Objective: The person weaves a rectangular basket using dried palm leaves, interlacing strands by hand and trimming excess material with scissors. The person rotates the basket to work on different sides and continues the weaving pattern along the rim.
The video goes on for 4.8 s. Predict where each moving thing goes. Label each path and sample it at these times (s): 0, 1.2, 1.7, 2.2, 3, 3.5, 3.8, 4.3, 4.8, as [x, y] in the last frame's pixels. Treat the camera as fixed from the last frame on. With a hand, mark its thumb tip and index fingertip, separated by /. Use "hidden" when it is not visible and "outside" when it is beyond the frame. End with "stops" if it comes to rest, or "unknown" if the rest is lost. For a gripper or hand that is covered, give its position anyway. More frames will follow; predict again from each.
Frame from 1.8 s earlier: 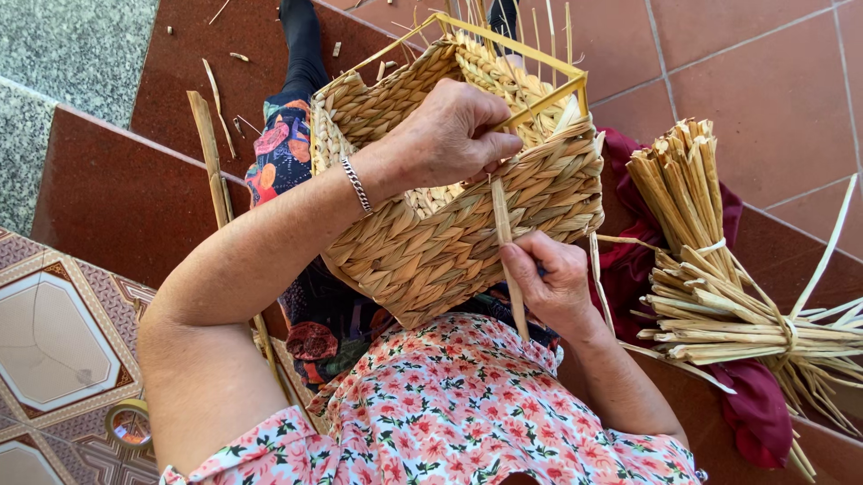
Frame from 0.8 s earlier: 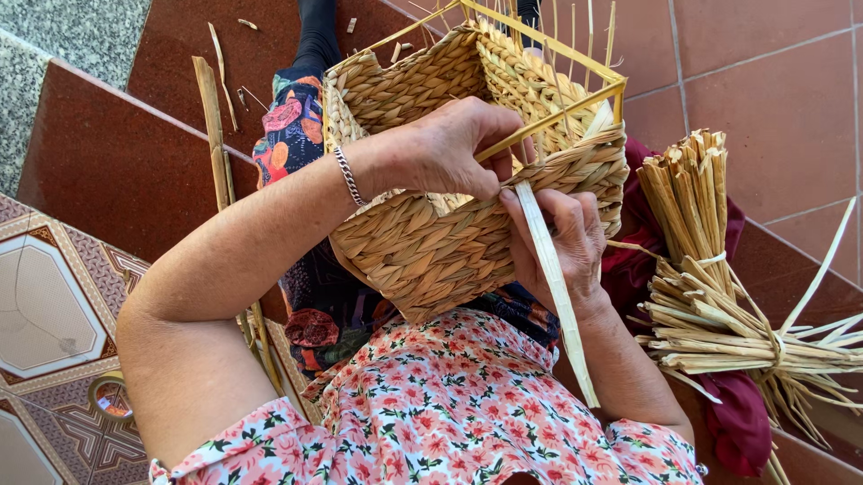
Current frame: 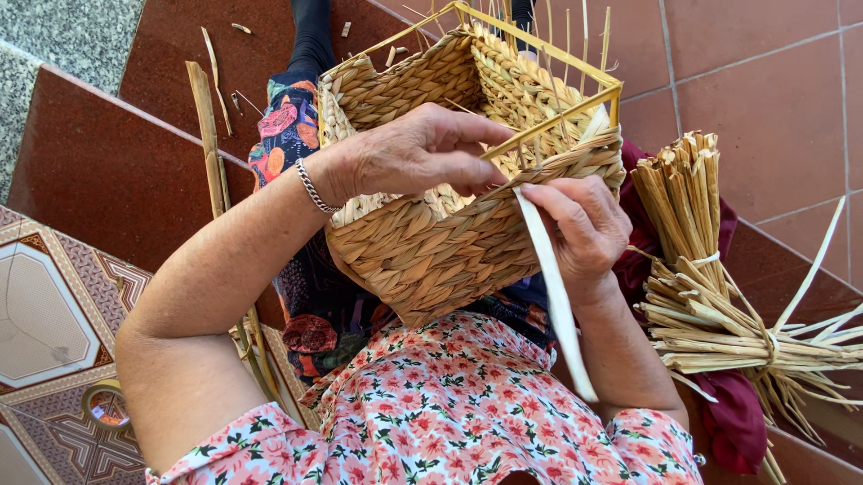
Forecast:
flat dried leaf strand: [556, 290] [520, 157] [504, 147] [468, 127] [497, 128] [485, 134] stops
left hand: [484, 167]/[514, 140] [479, 128]/[488, 150] [488, 130]/[496, 133] [465, 72]/[444, 18] [493, 162]/[496, 162] [489, 177]/[494, 176] [493, 190]/[502, 186] [498, 190]/[502, 186] [502, 185]/[509, 162]
right hand: [516, 197]/[532, 186] [512, 216]/[517, 199] [513, 222]/[499, 203] [518, 227]/[503, 204] [523, 225]/[507, 203] [522, 226]/[505, 203] [521, 227]/[505, 204] [523, 228]/[506, 206] [508, 201]/[518, 201]

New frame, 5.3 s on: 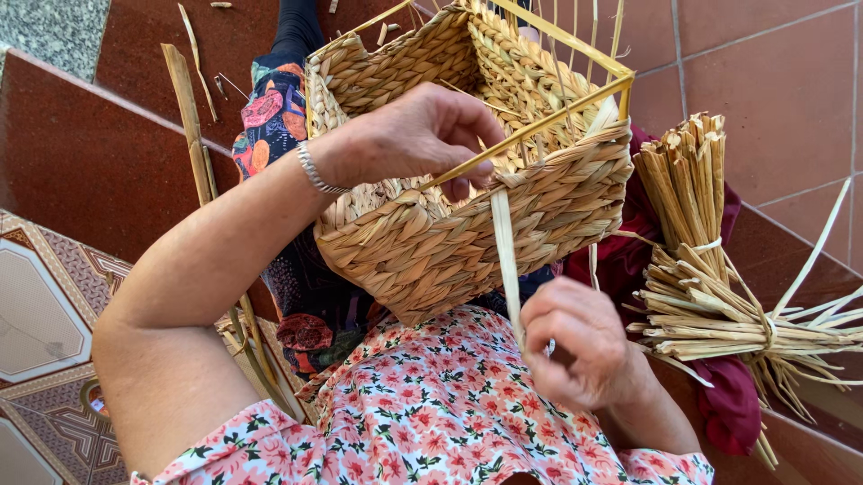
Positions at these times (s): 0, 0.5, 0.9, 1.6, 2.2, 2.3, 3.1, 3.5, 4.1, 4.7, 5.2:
flat dried leaf strand: [510, 269] [504, 267] [487, 279] [505, 139] [449, 114] [450, 111] [477, 143] [479, 159] [483, 171] [501, 229] [483, 255]
left hand: [492, 161]/[504, 151] [482, 302]/[511, 263] [491, 286]/[498, 257] [458, 159]/[479, 107] [444, 90]/[446, 53] [445, 89]/[437, 20] [488, 170]/[490, 157] [490, 190]/[502, 174] [495, 194]/[509, 178] [427, 155]/[448, 121] [480, 293]/[484, 271]
right hand: [535, 341]/[536, 341] [531, 251]/[530, 235] [511, 193]/[504, 167] [462, 224]/[485, 162] [496, 220]/[502, 195] [496, 220]/[501, 194] [503, 221]/[503, 203] [501, 223]/[501, 205] [503, 219]/[525, 202] [515, 284]/[523, 291] [512, 206]/[510, 191]

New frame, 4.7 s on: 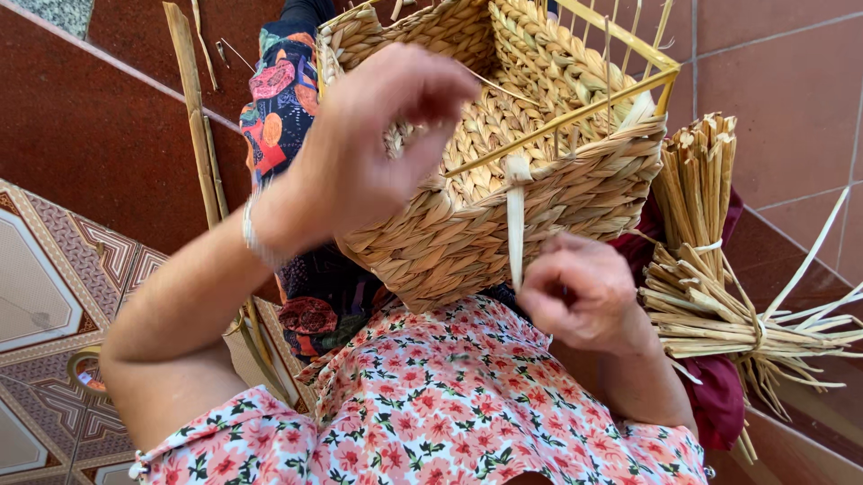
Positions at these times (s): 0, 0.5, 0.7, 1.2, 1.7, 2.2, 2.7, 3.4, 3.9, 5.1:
flat dried leaf strand: [515, 229] [496, 253] [490, 256] [457, 134] [520, 140] [480, 125] [485, 137] [491, 173] [499, 178] [488, 253]
left hand: [451, 150]/[476, 116] [491, 291]/[497, 269] [490, 304]/[493, 280] [454, 126]/[457, 127] [496, 163]/[509, 146] [479, 104]/[491, 74] [465, 102]/[453, 95] [488, 204]/[504, 180] [494, 202]/[519, 175] [461, 197]/[462, 189]
right hand: [526, 284]/[534, 291] [528, 206]/[529, 191] [523, 194]/[514, 180] [506, 204]/[503, 177] [478, 222]/[506, 169] [472, 246]/[497, 199] [472, 244]/[496, 208] [472, 238]/[498, 214] [502, 207]/[509, 203] [484, 236]/[495, 217]

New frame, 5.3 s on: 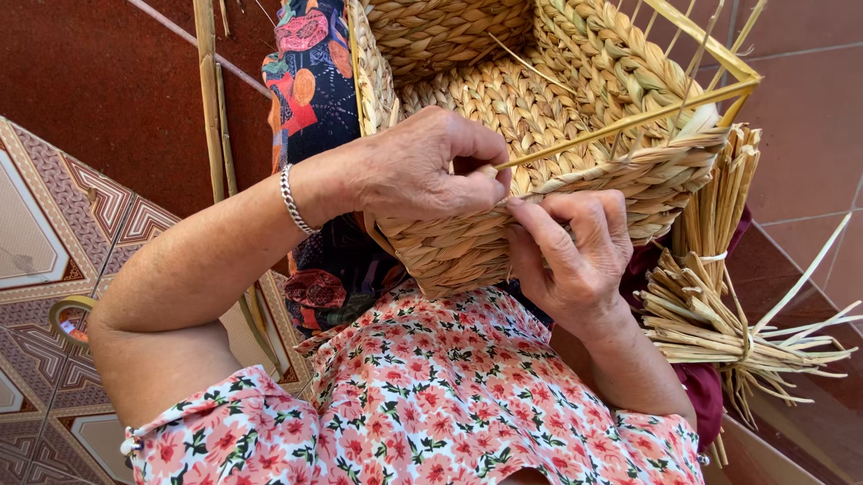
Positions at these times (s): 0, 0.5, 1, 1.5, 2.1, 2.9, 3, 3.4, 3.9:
flat dried leaf strand: [515, 222] [511, 220] [519, 239] [534, 185] [523, 123] [498, 177] [500, 175] [498, 175] [504, 157]
left hand: [491, 184]/[498, 187] [491, 185]/[496, 179] [497, 199]/[505, 175] [492, 120]/[517, 105] [512, 139]/[562, 94] [483, 163]/[495, 151] [486, 162]/[496, 149] [484, 155]/[491, 144] [486, 140]/[510, 136]
right hand: [520, 220]/[517, 200] [520, 221]/[506, 207] [531, 227]/[522, 207] [533, 194]/[559, 188] [513, 224]/[540, 178] [654, 374]/[657, 332] [653, 375]/[659, 336] [636, 361]/[655, 333] [606, 296]/[626, 280]

